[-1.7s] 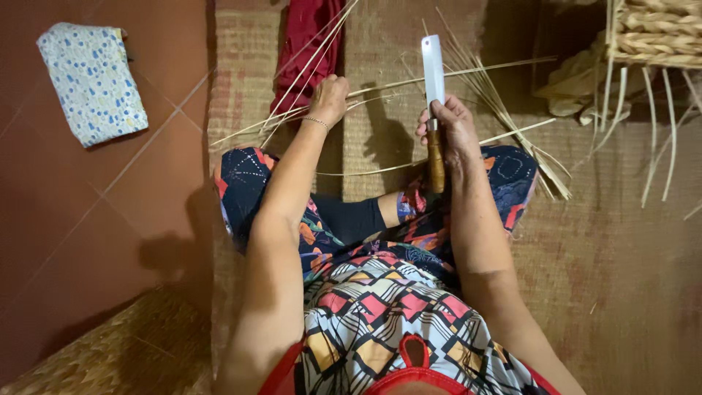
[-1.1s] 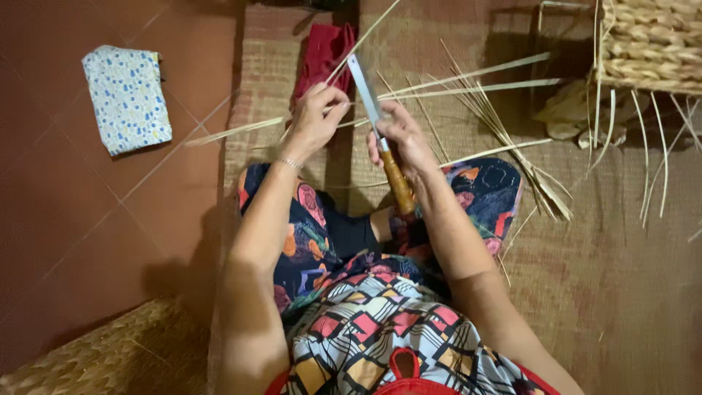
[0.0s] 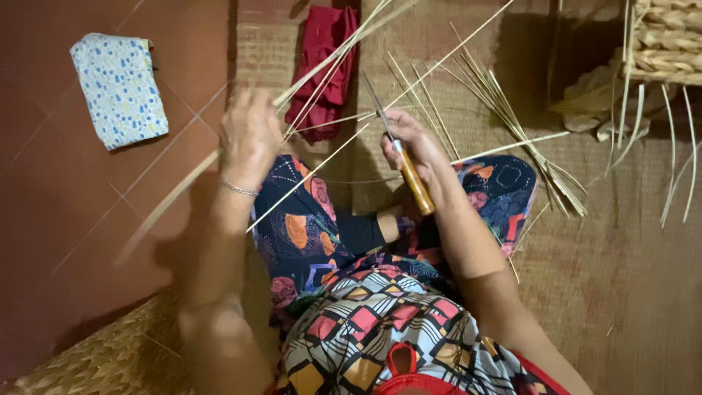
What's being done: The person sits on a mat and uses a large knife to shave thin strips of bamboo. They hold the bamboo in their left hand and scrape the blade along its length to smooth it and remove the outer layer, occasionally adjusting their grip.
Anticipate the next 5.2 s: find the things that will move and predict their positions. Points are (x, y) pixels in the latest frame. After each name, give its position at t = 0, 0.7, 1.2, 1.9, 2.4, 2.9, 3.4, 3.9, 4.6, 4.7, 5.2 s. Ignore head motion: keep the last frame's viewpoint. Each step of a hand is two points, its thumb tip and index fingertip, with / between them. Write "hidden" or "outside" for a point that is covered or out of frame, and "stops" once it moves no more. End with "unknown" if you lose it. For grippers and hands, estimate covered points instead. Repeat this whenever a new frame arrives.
large knife with wooden handle: (396, 143) (361, 144) (416, 113) (445, 105) (485, 93) (351, 154) (412, 119) (455, 100) (491, 89) (471, 96) (365, 139)
long thin bamboo strip: (274, 105) (369, 99) (354, 103) (332, 125) (271, 102) (303, 160) (306, 152) (276, 157) (188, 118) (186, 123) (172, 154)
left hand: (272, 104)/(269, 101) (322, 129)/(323, 122) (269, 147)/(270, 143) (254, 154)/(252, 151) (235, 134)/(238, 122) (322, 148)/(325, 145) (272, 172)/(276, 165) (233, 178)/(237, 171) (177, 126)/(179, 131) (121, 104)/(126, 110) (211, 124)/(198, 127)
right hand: (391, 124)/(382, 113) (362, 144)/(350, 114) (418, 111)/(412, 75) (447, 101)/(446, 66) (481, 91)/(485, 58) (353, 155)/(343, 136) (415, 118)/(408, 106) (458, 97)/(456, 80) (499, 79)/(492, 47) (475, 93)/(466, 54) (372, 142)/(348, 100)

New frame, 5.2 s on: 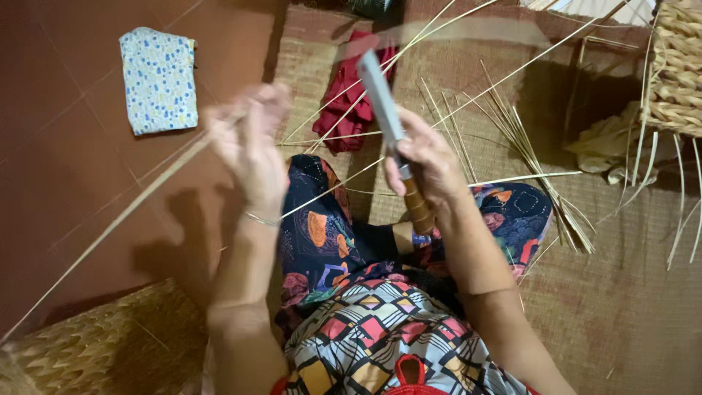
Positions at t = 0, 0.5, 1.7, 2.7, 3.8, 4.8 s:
large knife with wooden handle: (396, 143) (396, 135) (381, 153) (460, 119) (406, 141) (484, 115)
long thin bamboo strip: (214, 132) (382, 103) (359, 133) (302, 158) (376, 132) (332, 149)
left hand: (255, 109)/(242, 110) (349, 154)/(346, 152) (348, 139)/(344, 138) (295, 163)/(295, 162) (350, 144)/(348, 144) (290, 165)/(293, 164)
right hand: (404, 145)/(384, 106) (396, 131)/(390, 104) (385, 147)/(378, 128) (466, 112)/(465, 96) (410, 140)/(406, 125) (487, 115)/(487, 98)

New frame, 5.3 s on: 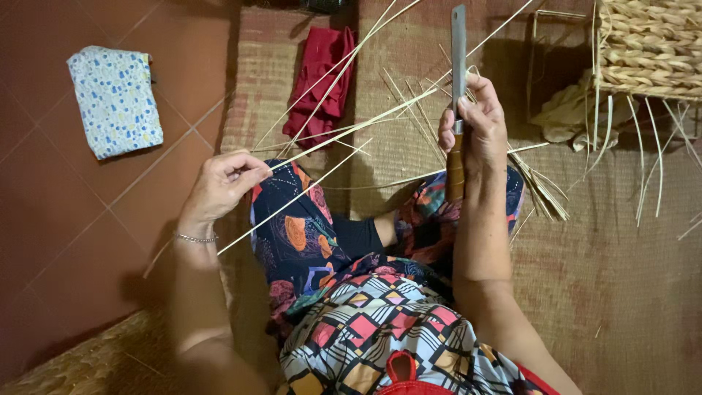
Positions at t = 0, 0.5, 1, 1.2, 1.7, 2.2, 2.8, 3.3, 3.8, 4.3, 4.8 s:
large knife with wooden handle: (457, 104) (375, 147) (359, 152) (355, 156) (392, 131) (372, 149) (372, 150) (398, 148) (382, 160) (389, 150) (403, 134)
long thin bamboo strip: (291, 160) (306, 134) (337, 131) (338, 139) (328, 144) (329, 158) (326, 162) (316, 153) (313, 150) (330, 147) (321, 152)
left hand: (262, 173)/(266, 174) (297, 143)/(301, 139) (320, 152)/(322, 148) (326, 150)/(323, 153) (316, 157)/(318, 157) (324, 165)/(320, 166) (316, 165)/(314, 166) (305, 160)/(305, 159) (308, 155)/(306, 153) (317, 157)/(315, 157) (313, 156)/(312, 158)
right hand: (463, 101)/(465, 84) (379, 152)/(362, 124) (360, 148)/(354, 121) (357, 152)/(352, 133) (392, 126)/(385, 102) (375, 146)/(370, 137) (375, 147)/(368, 137) (397, 144)/(395, 99) (381, 161)/(373, 117) (391, 143)/(387, 101) (406, 141)/(406, 100)

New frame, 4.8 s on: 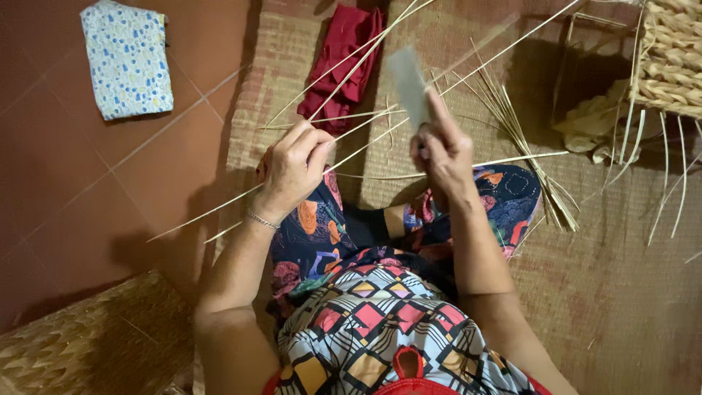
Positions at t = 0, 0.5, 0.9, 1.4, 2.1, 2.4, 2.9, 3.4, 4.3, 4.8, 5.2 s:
large knife with wooden handle: (422, 126) (584, 111) (575, 113) (422, 131) (555, 133) (537, 119) (525, 107) (516, 129) (403, 143) (423, 135) (389, 154)
long thin bamboo strip: (340, 137) (325, 114) (276, 102) (343, 124) (312, 47) (362, 23) (378, 8) (410, 61) stops
long thin bamboo strip: (404, 122) (404, 122) (404, 122) (404, 122) (404, 122) (404, 122) (404, 122) (415, 105) (437, 110) (408, 125) (417, 126)
left hand: (328, 141)/(328, 143) (278, 126)/(277, 127) (252, 119)/(251, 117) (301, 135)/(300, 133) (287, 63)/(293, 60) (364, 17)/(364, 18) (416, 16)/(414, 20) (369, 140)/(371, 143) (367, 140)/(374, 133) (339, 155)/(340, 153) (352, 157)/(353, 149)
right hand: (424, 135)/(429, 91) (595, 111)/(647, 100) (582, 109)/(622, 80) (423, 124)/(411, 91) (575, 109)/(578, 76) (547, 112)/(543, 82) (534, 96)/(558, 70) (522, 121)/(531, 96) (411, 151)/(403, 117) (428, 137)/(424, 118) (392, 152)/(389, 137)

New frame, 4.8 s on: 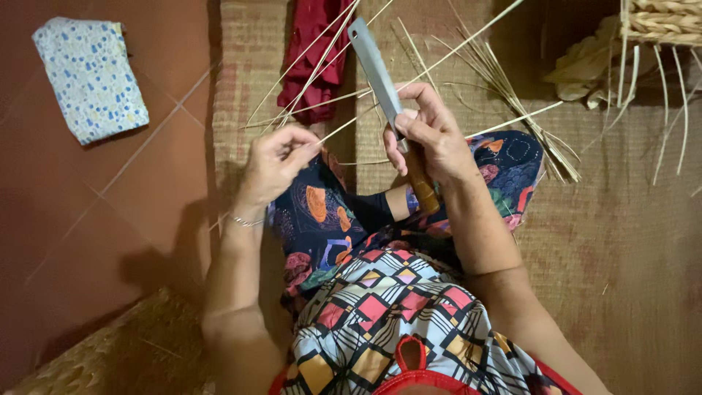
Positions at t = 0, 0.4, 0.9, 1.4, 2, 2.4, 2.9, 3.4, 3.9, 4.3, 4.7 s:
large knife with wooden handle: (395, 115) (364, 139) (427, 107) (449, 104) (418, 111) (424, 107) (460, 85) (475, 94) (388, 115) (377, 111) (356, 136)
long thin bamboo strip: (356, 117) (363, 114) (372, 108) (361, 117) (355, 141) (357, 155) (331, 167) (229, 100) (214, 129) (393, 73) (366, 96)
left hand: (316, 147)/(316, 145) (329, 147)/(329, 138) (305, 149)/(304, 150) (293, 154)/(292, 153) (331, 160)/(333, 160) (335, 173)/(338, 173) (310, 180)/(312, 181) (204, 96)/(210, 90) (168, 104)/(174, 83) (294, 119)/(303, 117) (323, 122)/(318, 121)
right hand: (400, 116)/(394, 97) (367, 137)/(362, 121) (431, 105)/(429, 88) (453, 103)/(453, 86) (420, 109)/(419, 96) (425, 104)/(423, 88) (464, 85)/(459, 73) (483, 81)/(483, 56) (400, 123)/(365, 66) (380, 114)/(367, 79) (359, 137)/(344, 107)

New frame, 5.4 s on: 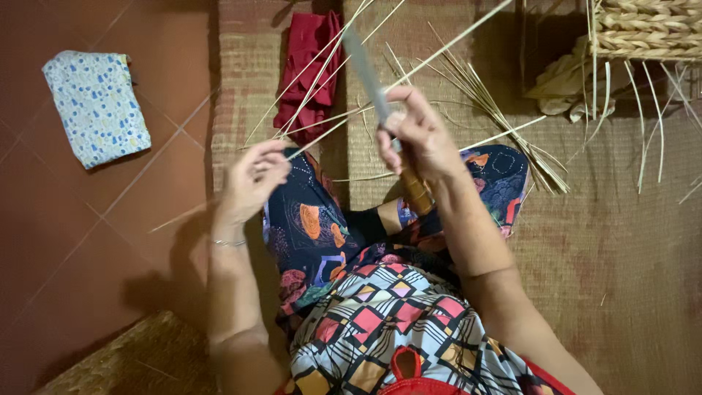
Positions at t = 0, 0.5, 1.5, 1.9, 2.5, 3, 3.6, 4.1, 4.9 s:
large knife with wooden handle: (387, 121) (397, 119) (505, 98) (526, 117) (581, 126) (422, 128) (362, 152) (396, 121) (490, 80)
long thin bamboo strip: (340, 124) (328, 142) (304, 61) (332, 71) stops
flat pale bamboo strip: (461, 150) (461, 150) (461, 150) (461, 150) (419, 112) (396, 89) (354, 121) (343, 136) (285, 145)
left hand: (284, 166)/(284, 151) (295, 167)/(299, 164) (309, 46)/(310, 46) (373, 78)/(362, 84) (394, 135)/(398, 137) (339, 111)/(342, 109) (337, 144)/(336, 137) (308, 173)/(307, 174) (265, 187)/(265, 184)
right hand: (388, 119)/(385, 103) (398, 116)/(392, 97) (522, 72)/(519, 56) (555, 84)/(558, 54) (627, 107)/(635, 61) (428, 129)/(411, 91) (367, 151)/(358, 135) (400, 123)/(396, 106) (486, 63)/(485, 56)

